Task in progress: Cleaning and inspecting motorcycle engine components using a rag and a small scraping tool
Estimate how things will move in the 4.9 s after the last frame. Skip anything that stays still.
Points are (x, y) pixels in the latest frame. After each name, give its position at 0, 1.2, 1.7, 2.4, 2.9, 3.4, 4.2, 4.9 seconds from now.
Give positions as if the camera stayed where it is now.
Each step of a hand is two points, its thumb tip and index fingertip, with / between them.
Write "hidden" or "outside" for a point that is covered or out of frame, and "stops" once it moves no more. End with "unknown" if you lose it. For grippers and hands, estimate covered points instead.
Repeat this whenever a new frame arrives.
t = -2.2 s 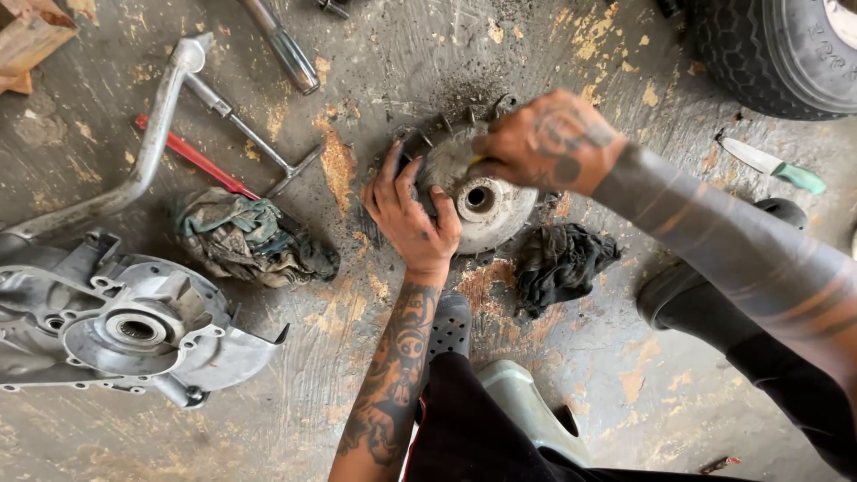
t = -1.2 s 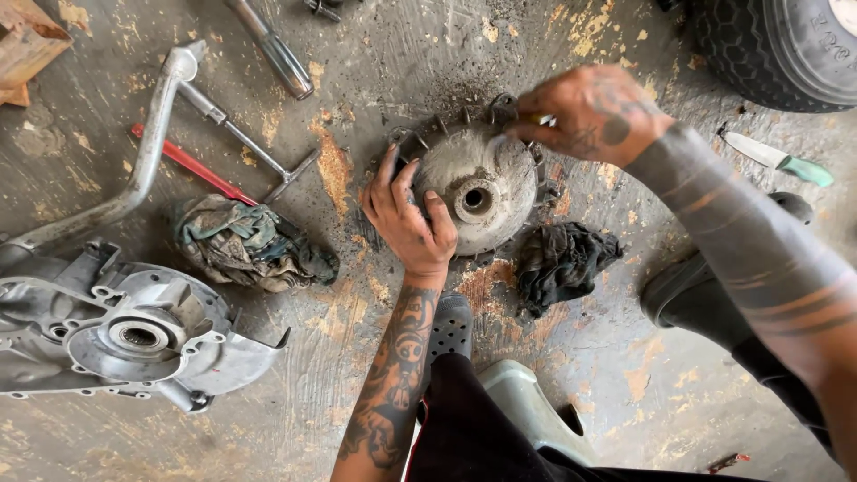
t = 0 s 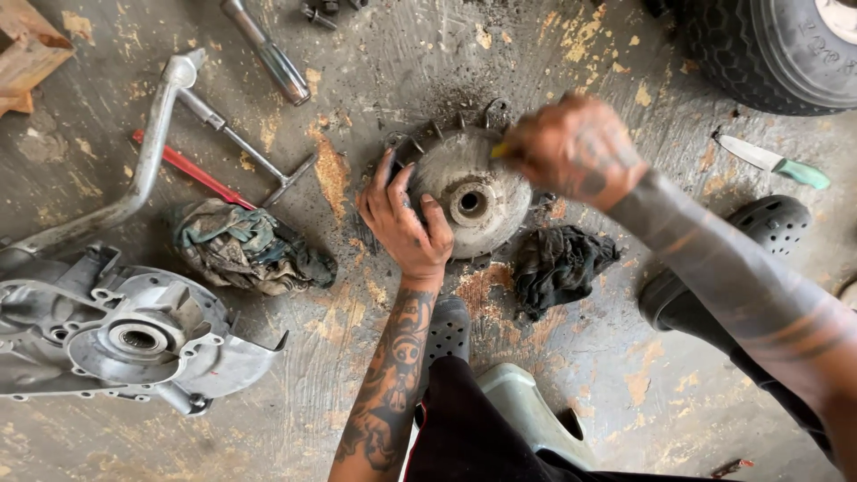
yellow-handled scraper knife: (503, 150) (531, 135) (540, 128) (520, 146) (528, 123) stops
right hand: (506, 140)/(523, 136) (527, 152)/(543, 154) (530, 137)/(547, 144) (518, 141)/(537, 145) (521, 126)/(541, 130) (522, 132)/(545, 137) (526, 132)/(545, 133) (516, 125)/(539, 131)

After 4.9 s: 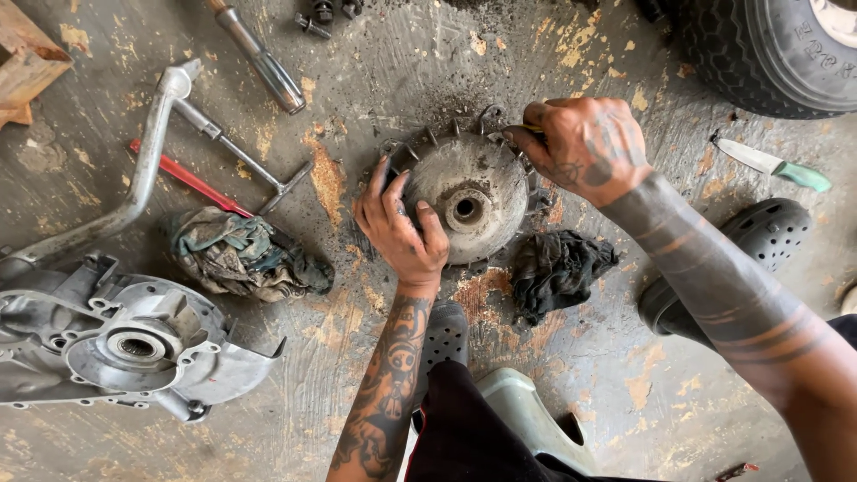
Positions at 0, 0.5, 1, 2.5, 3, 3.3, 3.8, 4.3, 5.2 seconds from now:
round finned metal brake drum: (462, 195) (464, 193) (462, 193) (465, 194) (465, 191) (543, 199) (543, 199) (491, 182) (472, 168)
yellow-handled scraper knife: (528, 130) (538, 131) hidden (555, 95) (610, 201) (632, 203) (548, 227) (509, 221) (521, 189)
left hand: (423, 200)/(412, 169) (423, 200)/(413, 169) (423, 199)/(412, 168) (426, 200)/(411, 169) (409, 214)/(384, 189) (496, 274)/(451, 236) (452, 358)/(438, 262) (481, 181)/(478, 91) (462, 172)/(430, 92)
right hand: (515, 129)/(538, 135) (517, 129)/(542, 134) (516, 133)/(539, 146) (557, 92)/(570, 107) (607, 219)/(606, 197) (633, 218)/(628, 193) (538, 255)/(553, 219) (518, 251)/(512, 226) (527, 210)/(520, 183)

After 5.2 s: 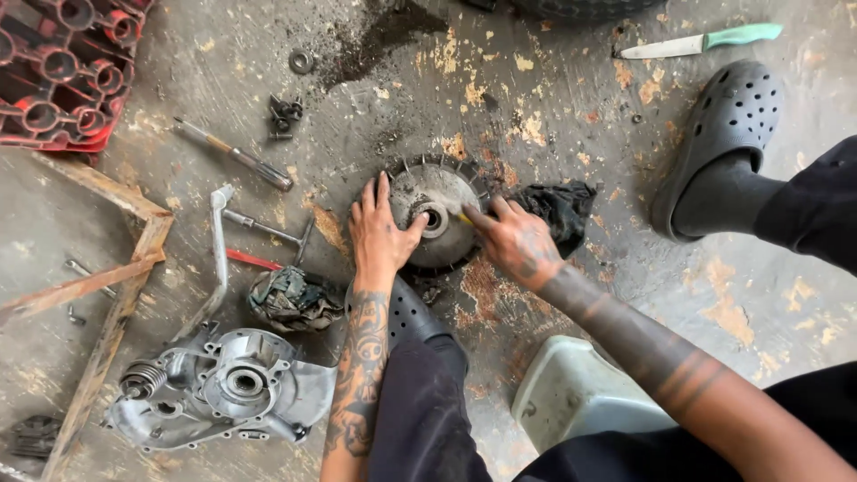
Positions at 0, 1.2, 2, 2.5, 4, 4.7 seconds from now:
round finned metal brake drum: (431, 216) (404, 207) (405, 210) stops
yellow-handled scraper knife: (466, 217) (415, 182) (402, 181) (415, 186) stops
left hand: (424, 220)/(383, 178) (408, 208)/(394, 172) (404, 210)/(400, 177) (412, 218)/(407, 182) (425, 218)/(407, 185) (424, 220)/(405, 185)
right hand: (476, 230)/(466, 213) (428, 185)/(413, 175) (414, 190)/(404, 174) (425, 194)/(411, 177) (421, 193)/(422, 187) (428, 195)/(418, 181)

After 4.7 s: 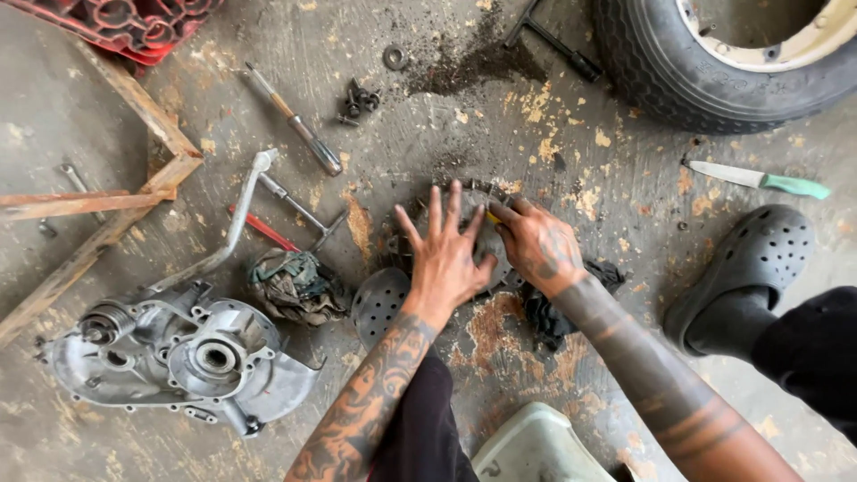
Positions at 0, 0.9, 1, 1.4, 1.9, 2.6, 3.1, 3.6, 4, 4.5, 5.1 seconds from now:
round finned metal brake drum: (467, 241) (478, 260) (478, 260) (473, 250) (473, 270) (455, 208) (450, 215) (449, 222) (443, 233) (447, 240) (433, 166)
yellow-handled scraper knife: (494, 218) (594, 247) (592, 238) (589, 252) stops
left hand: (491, 255)/(479, 215) (423, 288)/(399, 259) (400, 313)/(381, 280) (396, 265)/(382, 248) (408, 258)/(407, 257) (401, 229)/(379, 216) (386, 242)/(368, 220) (390, 251)/(374, 229) (388, 251)/(373, 228) (389, 252)/(374, 232) (311, 177)/(339, 156)
right hand: (502, 231)/(494, 214) (595, 266)/(602, 239) (597, 269)/(604, 236) (532, 211)/(534, 203) (525, 223)/(530, 221) (531, 227)/(528, 215) (505, 226)/(518, 199) (501, 225)/(511, 198) (496, 230)/(508, 203) (501, 230)/(509, 208) (512, 172)/(520, 142)

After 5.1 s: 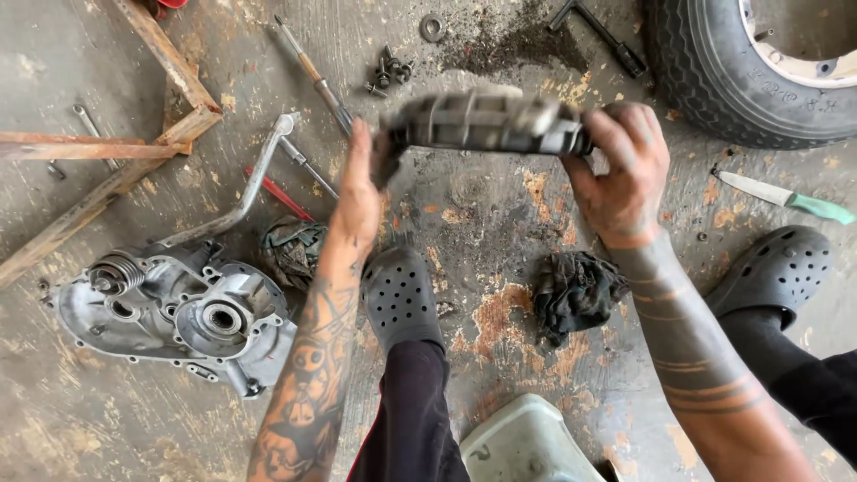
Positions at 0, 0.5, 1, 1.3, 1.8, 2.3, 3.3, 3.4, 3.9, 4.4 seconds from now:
round finned metal brake drum: (482, 126) (494, 204) (489, 206) (494, 203) (498, 199) (493, 204) (496, 196) (494, 196) (488, 199) (482, 187)
yellow-handled scraper knife: (618, 233) (618, 233) (626, 213) (638, 206) (596, 210) (599, 208) (573, 223) (570, 243) (694, 244) (694, 244)
black greasy rag: (577, 292) (577, 292) (577, 292) (577, 292) (577, 292) (577, 292) (577, 292) (577, 292) (570, 286) (500, 155)
left hand: (367, 122)/(385, 105) (453, 201)/(424, 174) (440, 197)/(416, 176) (465, 201)/(427, 176) (517, 258)/(514, 180) (515, 261)/(511, 182) (489, 253)/(470, 166) (481, 244)/(467, 164) (472, 230)/(437, 156) (488, 243)/(435, 159)
right hand: (562, 141)/(578, 110) (538, 252)/(539, 243) (586, 229)/(612, 201) (611, 220)/(629, 201) (570, 230)/(569, 203) (572, 219)/(562, 197) (557, 248)/(550, 215) (565, 268)/(565, 237) (589, 272)/(586, 260) (487, 167)/(476, 156)

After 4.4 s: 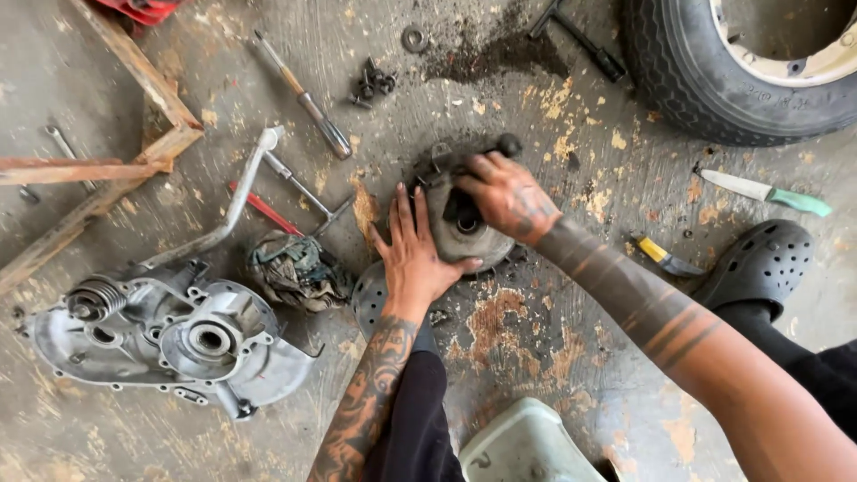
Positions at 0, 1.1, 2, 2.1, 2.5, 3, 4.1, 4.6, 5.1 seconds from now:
black greasy rag: (479, 181) (510, 230) (518, 159) (561, 174) (494, 224) (496, 211) (497, 181) (504, 192) (506, 194)
left hand: (475, 268)/(419, 191) (470, 270)/(426, 194) (478, 279)/(441, 196) (477, 278)/(439, 196) (478, 273)/(439, 192) stops
right hand: (470, 197)/(458, 187) (520, 240)/(511, 216) (529, 152)/(528, 136) (564, 160)/(570, 138) (492, 242)/(498, 201) (499, 221)/(509, 193) (491, 211)/(487, 182) (505, 219)/(495, 178) (509, 223)/(497, 182)

